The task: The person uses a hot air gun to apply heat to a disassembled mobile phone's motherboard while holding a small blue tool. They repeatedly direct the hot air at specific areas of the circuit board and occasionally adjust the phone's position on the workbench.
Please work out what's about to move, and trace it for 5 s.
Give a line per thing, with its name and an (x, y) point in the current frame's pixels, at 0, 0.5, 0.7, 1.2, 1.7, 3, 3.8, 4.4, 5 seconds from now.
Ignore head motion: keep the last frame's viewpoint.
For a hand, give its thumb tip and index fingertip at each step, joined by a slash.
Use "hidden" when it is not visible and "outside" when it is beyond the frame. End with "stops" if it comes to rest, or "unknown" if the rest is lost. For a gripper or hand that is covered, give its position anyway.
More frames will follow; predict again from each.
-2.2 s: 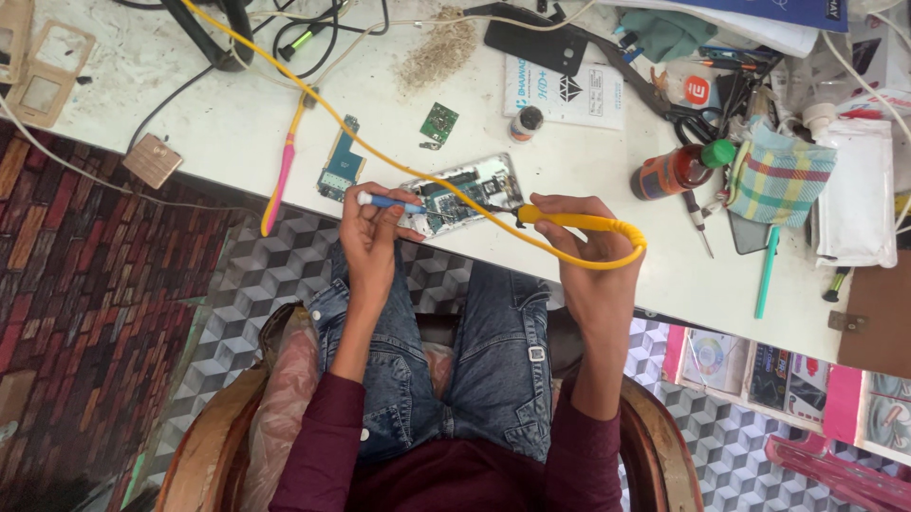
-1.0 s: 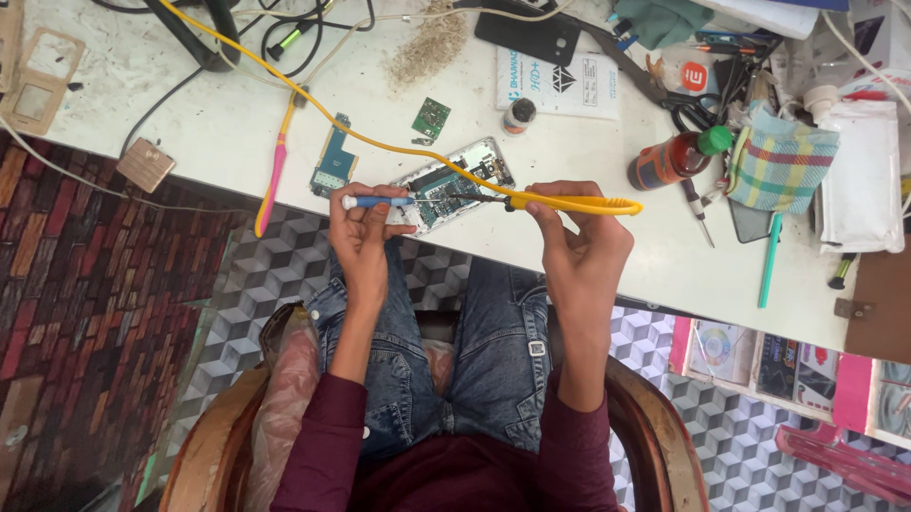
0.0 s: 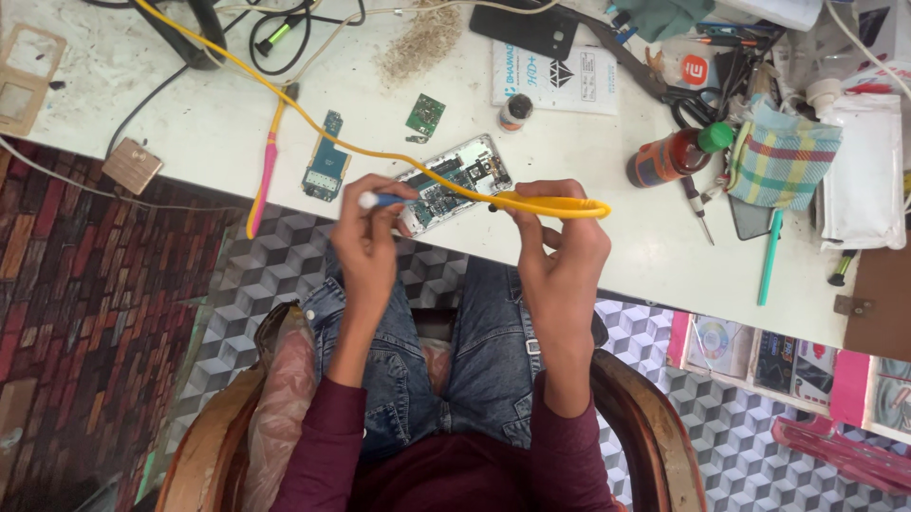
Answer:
small blue screwdriver: (386, 199) (404, 201) (400, 193) (400, 196) (397, 201) (411, 194) (366, 180) (386, 186) (400, 181)
left hand: (388, 200)/(391, 180) (401, 205)/(391, 186) (399, 199)/(386, 185) (396, 201)/(380, 189) (395, 205)/(379, 193) (411, 200)/(401, 187) (372, 186)/(340, 177) (387, 192)/(369, 181) (406, 186)/(387, 169)

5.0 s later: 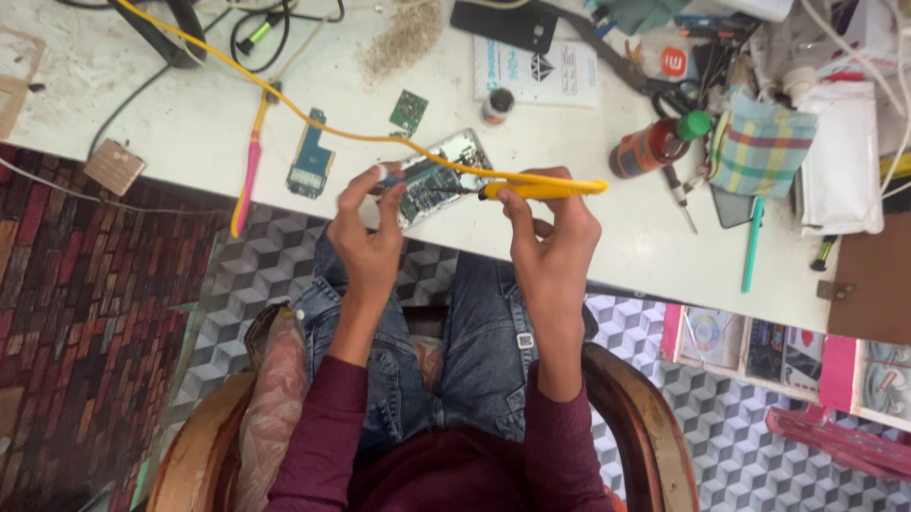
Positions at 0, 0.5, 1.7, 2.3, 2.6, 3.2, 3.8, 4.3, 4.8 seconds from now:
left hand: (398, 183)/(378, 165) (403, 180)/(388, 149) (401, 196)/(379, 173) (385, 187)/(353, 155) (387, 189)/(354, 154) (406, 196)/(394, 156) (404, 211)/(386, 158) (404, 199)/(388, 159) (400, 176)/(385, 147)

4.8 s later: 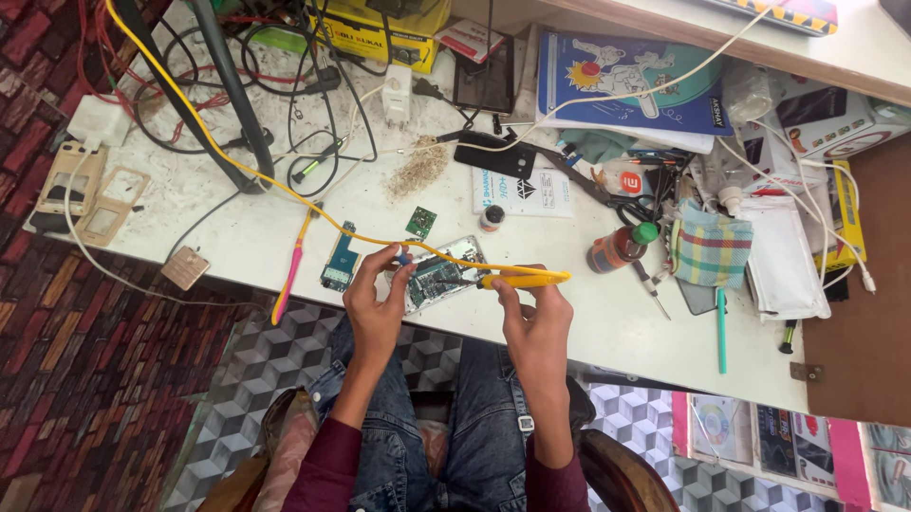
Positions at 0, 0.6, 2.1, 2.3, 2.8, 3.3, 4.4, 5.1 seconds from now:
yellow soldering iron: (511, 282) (511, 277) (502, 273) (504, 272) (497, 275) (495, 275) stops
small blue screwdriver: (404, 257) (398, 263) (403, 276) (400, 273) (411, 272) (412, 270) (423, 266) (396, 275)
left hand: (409, 266)/(397, 245) (405, 274)/(388, 245) (427, 304)/(388, 261) (421, 304)/(381, 259) (426, 301)/(397, 257) (429, 303)/(400, 254) (415, 273)/(416, 258) (393, 278)/(388, 265)
right hand: (499, 280)/(507, 270) (498, 276)/(507, 266) (488, 273)/(495, 261) (490, 272)/(496, 263) (483, 276)/(495, 258) (482, 280)/(497, 259) (475, 277)/(489, 263) (474, 275)/(484, 256)

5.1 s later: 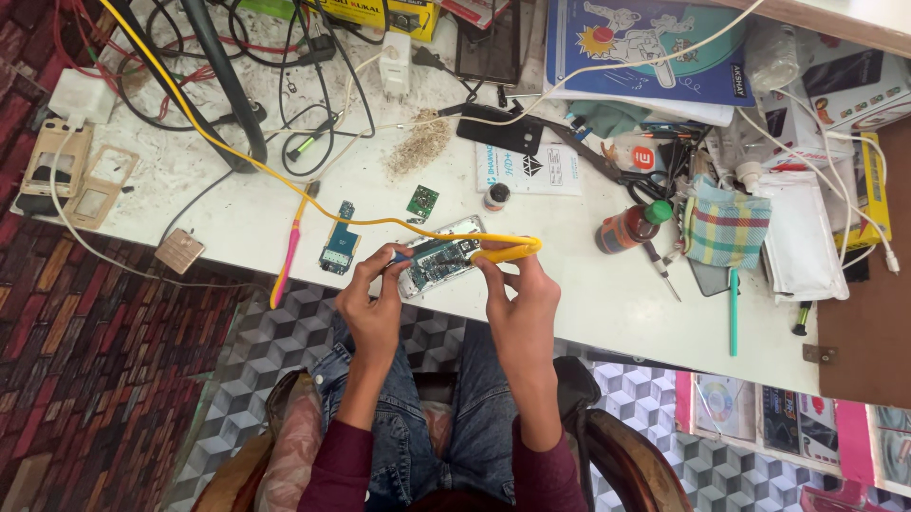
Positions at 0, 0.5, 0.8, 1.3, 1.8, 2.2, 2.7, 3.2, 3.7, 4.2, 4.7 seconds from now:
yellow soldering iron: (497, 255) (499, 256) (500, 257) (568, 232) (560, 229) (564, 229) (563, 235) (562, 246) (538, 247) (532, 247) (528, 247)
right hand: (480, 258)/(491, 239) (483, 259)/(495, 240) (484, 262)/(497, 242) (559, 233)/(576, 223) (550, 230)/(566, 217) (553, 233)/(569, 220) (554, 239)/(571, 229) (555, 242)/(576, 232) (529, 239)/(543, 231) (518, 242)/(532, 232) (515, 242)/(528, 232)

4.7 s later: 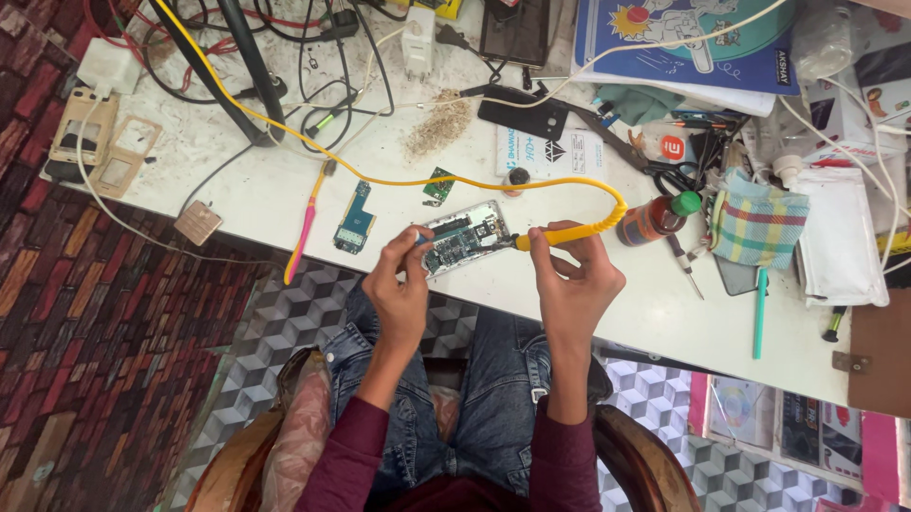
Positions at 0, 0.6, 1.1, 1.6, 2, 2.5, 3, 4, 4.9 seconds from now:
right hand: (536, 231)/(551, 222) (531, 230)/(546, 224) (522, 240)/(533, 226) (527, 246)/(538, 227) (529, 243)/(541, 224) (519, 247)/(531, 230) stops

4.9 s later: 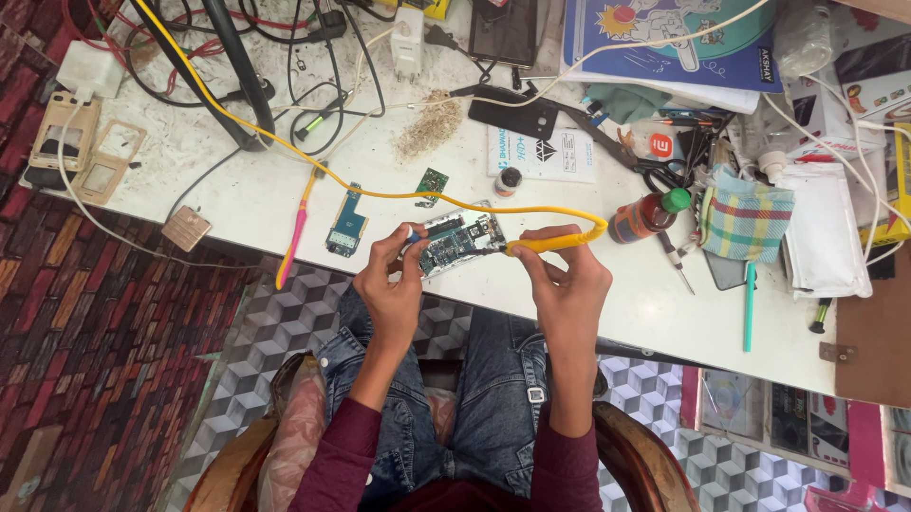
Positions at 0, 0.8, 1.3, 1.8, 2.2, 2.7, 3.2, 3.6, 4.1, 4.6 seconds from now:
yellow soldering iron: (538, 246) (532, 236) (525, 232) (519, 236) (519, 238) (525, 238) (528, 238) (531, 236) (531, 239) (547, 239)
right hand: (519, 245)/(530, 232) (512, 240)/(527, 220) (507, 234)/(522, 215) (500, 239)/(513, 223) (500, 240)/(514, 222) (507, 241)/(521, 223) (511, 242)/(523, 224) (514, 239)/(527, 223) (512, 241)/(525, 225) (528, 241)/(542, 227)

